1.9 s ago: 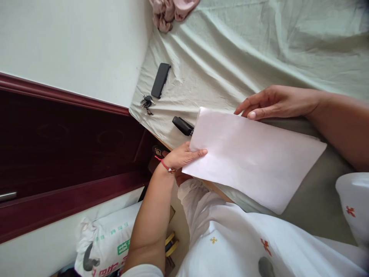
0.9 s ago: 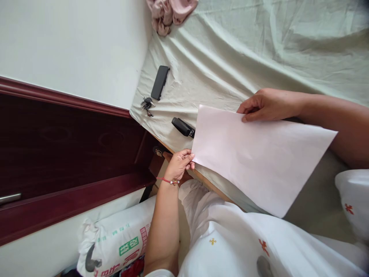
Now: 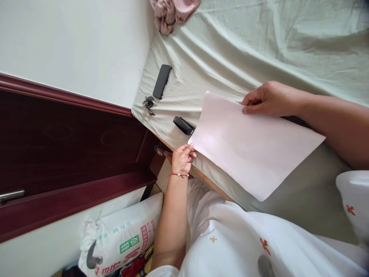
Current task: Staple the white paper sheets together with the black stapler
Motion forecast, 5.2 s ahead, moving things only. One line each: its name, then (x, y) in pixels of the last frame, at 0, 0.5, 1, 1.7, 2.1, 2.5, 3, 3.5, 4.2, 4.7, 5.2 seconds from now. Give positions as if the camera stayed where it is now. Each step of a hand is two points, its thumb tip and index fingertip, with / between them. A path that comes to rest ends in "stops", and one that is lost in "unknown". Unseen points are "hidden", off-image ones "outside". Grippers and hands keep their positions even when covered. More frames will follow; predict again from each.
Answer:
left hand: (198, 142)/(192, 148) (197, 143)/(190, 148) (196, 142)/(191, 147) (195, 138)/(191, 143) (184, 136)/(176, 128) (187, 135)/(191, 126) (187, 137)/(192, 129) (186, 137)/(190, 128) (183, 152)/(197, 148) (202, 149)/(197, 146) (201, 149)/(197, 144)
right hand: (242, 112)/(242, 112) (241, 111)/(242, 112) (241, 110)/(243, 112) (245, 105)/(246, 108) (246, 103)/(247, 107) (247, 102)/(248, 105) (247, 102)/(247, 106) (245, 100)/(246, 104) (242, 103)/(244, 105) (241, 119)/(242, 114) (242, 113)/(243, 110)

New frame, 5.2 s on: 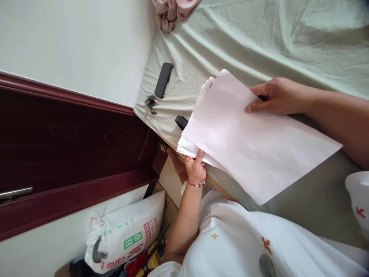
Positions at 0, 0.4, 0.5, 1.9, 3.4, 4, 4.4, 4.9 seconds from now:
stack of white paper sheets: (254, 137) (257, 139) (257, 139) (257, 139) (260, 145) (254, 145) (252, 142) (233, 133)
left hand: (203, 148)/(199, 143) (199, 149)/(194, 141) (199, 149)/(195, 142) (188, 148)/(192, 140) (193, 149)/(195, 141) (192, 149)/(197, 145) (201, 150)/(196, 139) (190, 149)/(185, 142)
right hand: (245, 111)/(245, 109) (244, 110)/(245, 108) (244, 110)/(245, 108) (247, 110)/(245, 107) (246, 114)/(247, 113) (244, 115)/(255, 109) (245, 115)/(254, 111) (246, 119)/(232, 99)

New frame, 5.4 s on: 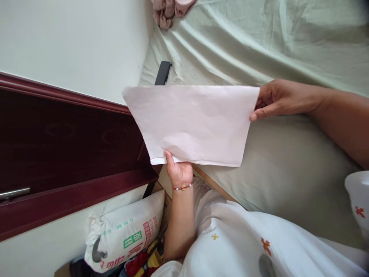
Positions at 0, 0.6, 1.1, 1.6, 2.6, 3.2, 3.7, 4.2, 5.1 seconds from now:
stack of white paper sheets: (195, 124) (215, 110) (215, 116) (229, 115) (225, 114) (215, 109) (212, 109) (224, 136) (261, 155)
left hand: (165, 148)/(170, 140) (177, 158)/(171, 152) (182, 151)/(170, 141) (187, 150)/(184, 147) (186, 152)/(174, 143) (185, 152)/(177, 141) (183, 148)/(178, 140) (183, 155)/(181, 144) (208, 151)/(203, 155)
right hand: (251, 120)/(234, 112) (256, 99)/(246, 93) (250, 118)/(241, 109) (247, 118)/(239, 102) (250, 123)/(239, 112) (245, 126)/(236, 116) (244, 127)/(235, 115) (272, 51)/(245, 85) unknown

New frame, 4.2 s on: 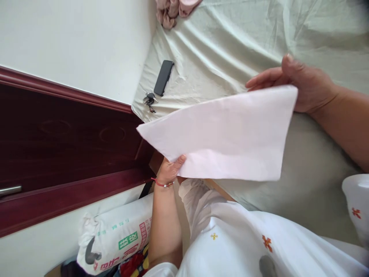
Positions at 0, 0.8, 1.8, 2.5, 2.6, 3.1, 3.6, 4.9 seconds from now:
stack of white paper sheets: (225, 137) (263, 156) (268, 150) (260, 141) (259, 142) (260, 141) (263, 143) (255, 141)
left hand: (184, 155)/(182, 144) (210, 151)/(205, 155) (201, 144)/(196, 145) (196, 133)/(185, 137) (194, 134)/(185, 136) (187, 136)/(190, 127) (189, 143)/(193, 128) (201, 149)/(198, 157)

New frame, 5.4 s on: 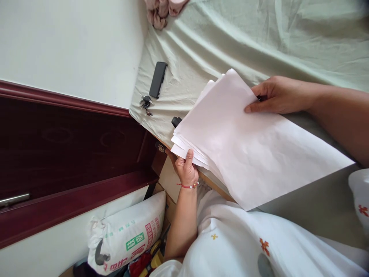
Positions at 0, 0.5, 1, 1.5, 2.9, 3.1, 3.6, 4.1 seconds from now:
stack of white paper sheets: (253, 142) (251, 140) (244, 135) (245, 135) (249, 145) (247, 141) (202, 126) (212, 114)
left hand: (191, 150)/(189, 147) (190, 145)/(191, 138) (188, 145)/(190, 140) (189, 145)/(188, 140) (200, 149)/(190, 139) (202, 149)/(190, 139) (174, 145)/(174, 142) (184, 143)/(179, 137)
right hand: (245, 113)/(245, 113) (244, 111)/(246, 107) (245, 104)/(251, 103) (245, 103)/(251, 104) (239, 111)/(253, 105) (240, 111)/(254, 106) (244, 122)/(231, 104) (245, 117)/(233, 105)

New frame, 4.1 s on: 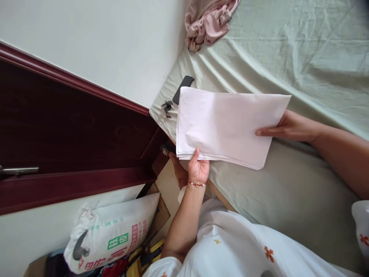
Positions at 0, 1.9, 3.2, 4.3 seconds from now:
stack of white paper sheets: (228, 127) (228, 131) (278, 172) (268, 167)
left hand: (197, 148)/(194, 142) (200, 157)/(195, 150) (223, 164)/(220, 166) (205, 145)/(195, 146)
right hand: (258, 134)/(248, 123) (256, 142)/(248, 128) (260, 139)/(261, 142) (255, 133)/(267, 138)

